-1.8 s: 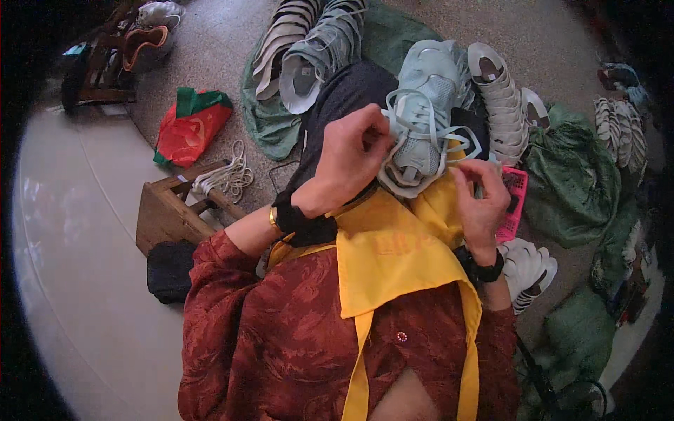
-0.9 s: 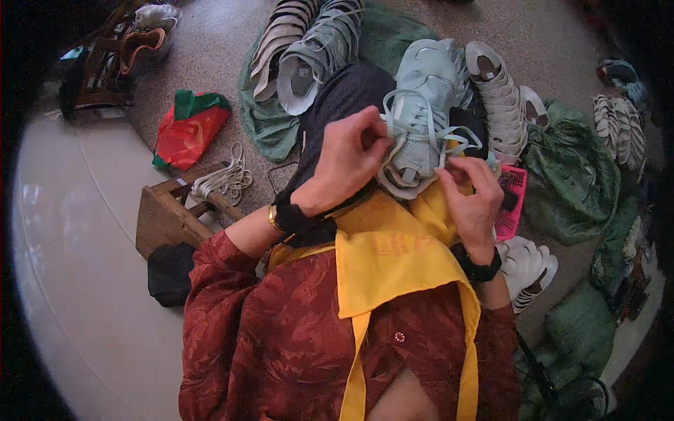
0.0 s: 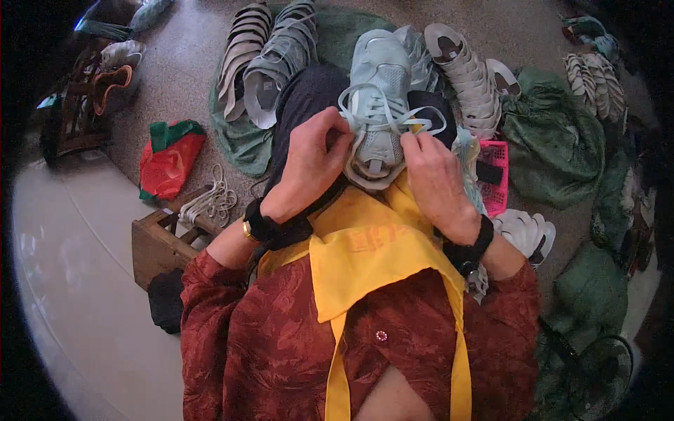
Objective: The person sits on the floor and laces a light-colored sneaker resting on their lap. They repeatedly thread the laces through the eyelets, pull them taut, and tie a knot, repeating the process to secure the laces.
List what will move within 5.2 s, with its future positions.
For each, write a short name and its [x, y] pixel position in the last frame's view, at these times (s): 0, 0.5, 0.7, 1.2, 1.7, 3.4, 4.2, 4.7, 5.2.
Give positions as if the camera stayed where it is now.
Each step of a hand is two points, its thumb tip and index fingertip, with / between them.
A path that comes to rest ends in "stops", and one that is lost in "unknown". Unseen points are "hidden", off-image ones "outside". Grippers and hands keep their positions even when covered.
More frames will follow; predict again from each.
pale blue sneaker upper: [377, 111] [376, 107] [378, 102] [378, 106] [380, 110] [367, 109] [321, 79] [349, 92] [379, 101]
pale blue sneaker upper: hidden hidden hidden hidden hidden hidden [462, 100] [545, 110] [518, 95]
pale blue flat shoelace: [383, 116] [379, 115] [377, 112] [377, 115] [386, 119] [316, 104] [277, 78] [308, 89] [368, 107]
left hand: [348, 133]/[342, 130] [352, 143]/[343, 133] [350, 141]/[342, 132] [347, 142]/[342, 133] [355, 130]/[344, 132] [339, 178]/[335, 144] [317, 143]/[307, 101] [324, 169]/[320, 141] [360, 181]/[370, 168]
right hand: [413, 158]/[408, 146] [389, 161]/[391, 154] [366, 144]/[368, 137] [382, 159]/[387, 158] [416, 173]/[418, 170] [410, 148]/[420, 141] [494, 134]/[490, 121] [577, 161]/[566, 151] [562, 147]/[548, 134]

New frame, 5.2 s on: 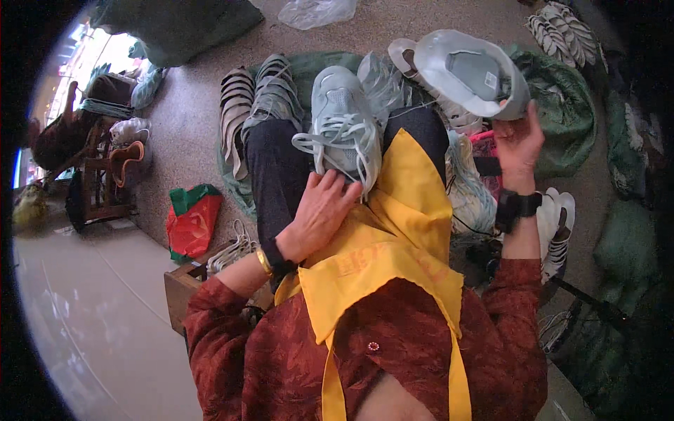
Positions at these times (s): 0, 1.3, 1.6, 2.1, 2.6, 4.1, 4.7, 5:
pale blue sneaker upper: [471, 75] [346, 126] [344, 128] [339, 134] [336, 137] [344, 123] stops
pale blue flat shoelace: hidden hidden hidden hidden hidden [425, 147] [473, 137] [415, 161]
left hand: [348, 203]/[353, 189] [330, 152]/[323, 136] [330, 159]/[325, 145] [325, 165]/[318, 157] [320, 169]/[313, 162] [381, 163]/[373, 168] [368, 167]/[362, 172] [368, 174]/[363, 177]
right hand: [532, 105]/[513, 99] [371, 196]/[371, 179] [372, 199]/[371, 184] [440, 153]/[439, 149] [442, 149]/[443, 148] [466, 133]/[465, 131] [572, 125]/[573, 120] [483, 140]/[480, 131]

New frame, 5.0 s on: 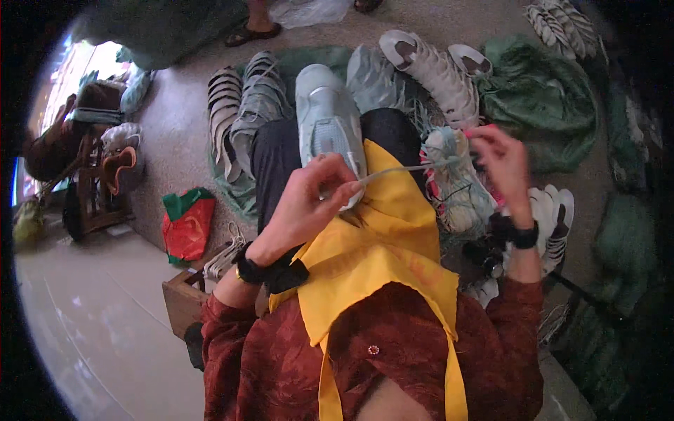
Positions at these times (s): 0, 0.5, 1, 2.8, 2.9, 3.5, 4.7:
pale blue flat shoelace: [405, 168] [350, 171] [332, 122] [325, 124] [326, 124] [303, 125] [325, 124]
left hand: [354, 186]/[349, 189] [337, 177]/[333, 175] [323, 128]/[311, 122] [317, 129]/[312, 124] [317, 128]/[313, 123] [287, 129]/[281, 128] [291, 139]/[287, 136]
right hand: [479, 142]/[475, 132] [355, 170]/[356, 162] [349, 124]/[353, 121] [331, 122]/[336, 116] [331, 122]/[336, 116] [319, 130]/[321, 120] [368, 129]/[369, 122]

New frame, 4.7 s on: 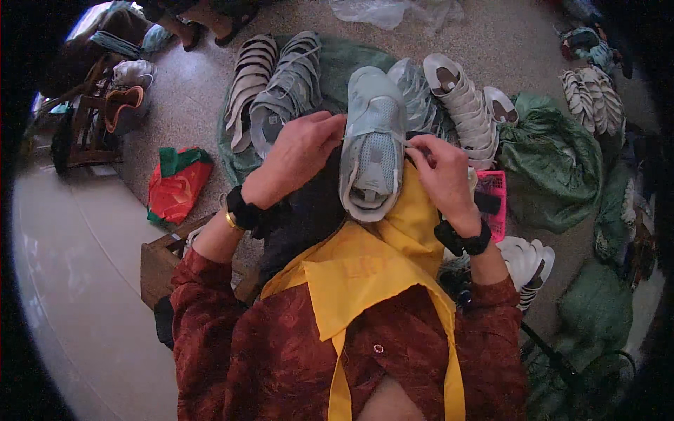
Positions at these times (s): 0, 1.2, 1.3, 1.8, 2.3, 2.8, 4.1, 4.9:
left hand: [338, 136]/[335, 132] [115, 150]/[115, 145] [111, 153]/[109, 150] [104, 166]/[102, 168] [112, 171]/[111, 170] [89, 163]/[89, 162] [328, 156]/[326, 154] [351, 131]/[346, 134]
right hand: [412, 152]/[414, 144] [530, 247]/[528, 243] [537, 250]/[536, 245] [549, 253]/[548, 248] [553, 232]/[551, 234] [567, 216]/[562, 219] [414, 131]/[411, 123] [402, 133]/[401, 123]

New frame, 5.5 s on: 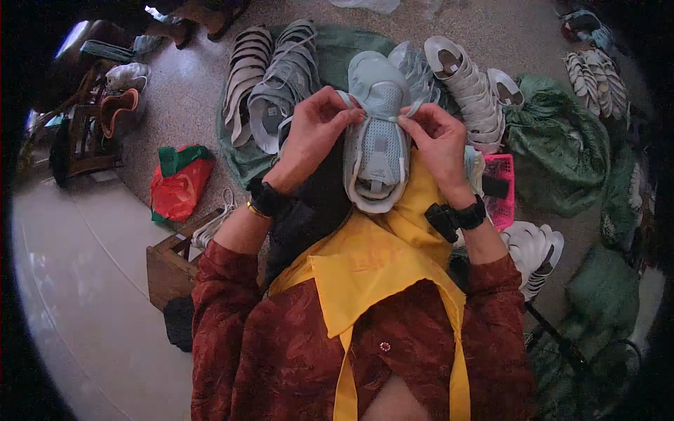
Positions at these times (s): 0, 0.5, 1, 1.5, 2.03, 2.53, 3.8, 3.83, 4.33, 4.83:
left hand: [358, 114]/[352, 114] [367, 112]/[364, 108] [360, 112]/[349, 113] [361, 114]/[350, 112] [387, 128]/[363, 110] [386, 128]/[368, 106] [365, 128]/[361, 107] [365, 128]/[360, 107] [356, 130]/[364, 112] [361, 120]/[359, 114]
right hand: [402, 120]/[404, 115] [402, 120]/[405, 115] [403, 118]/[406, 119] [408, 124]/[419, 115] [404, 137]/[408, 122] [409, 130]/[408, 122] [379, 141]/[385, 138] [379, 137]/[384, 133] [377, 126]/[377, 120] [380, 125]/[382, 120]

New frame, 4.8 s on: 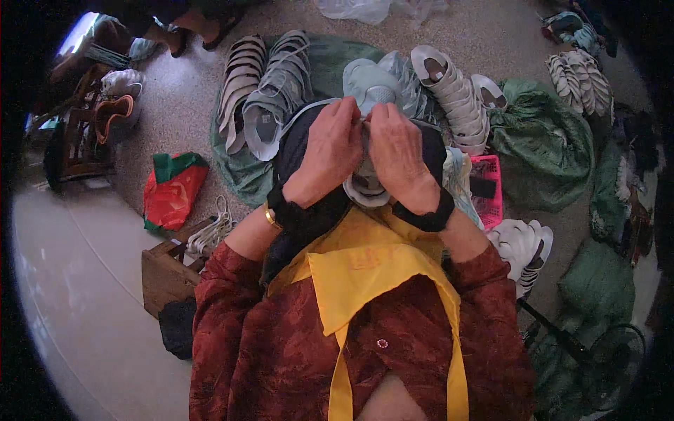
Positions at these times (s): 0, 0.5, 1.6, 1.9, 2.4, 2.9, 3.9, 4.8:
pale blue sneaker upper: [369, 131] [376, 133] [385, 136] [385, 136] [376, 140] stops
pale blue flat shoelace: [365, 121] [402, 146] [418, 111] [412, 117] [387, 114] [414, 104] [372, 110] [381, 97]
left hand: [356, 122]/[354, 116] [381, 149]/[389, 132] [413, 123]/[411, 126] [408, 127]/[404, 129] [371, 129]/[372, 104] [374, 125]/[376, 101] [345, 129]/[340, 122] [387, 125]/[384, 115]
right hand: [373, 126]/[375, 121] [451, 208]/[454, 206] [440, 102]/[427, 102] [415, 118]/[411, 114] [423, 87]/[421, 88] unknown

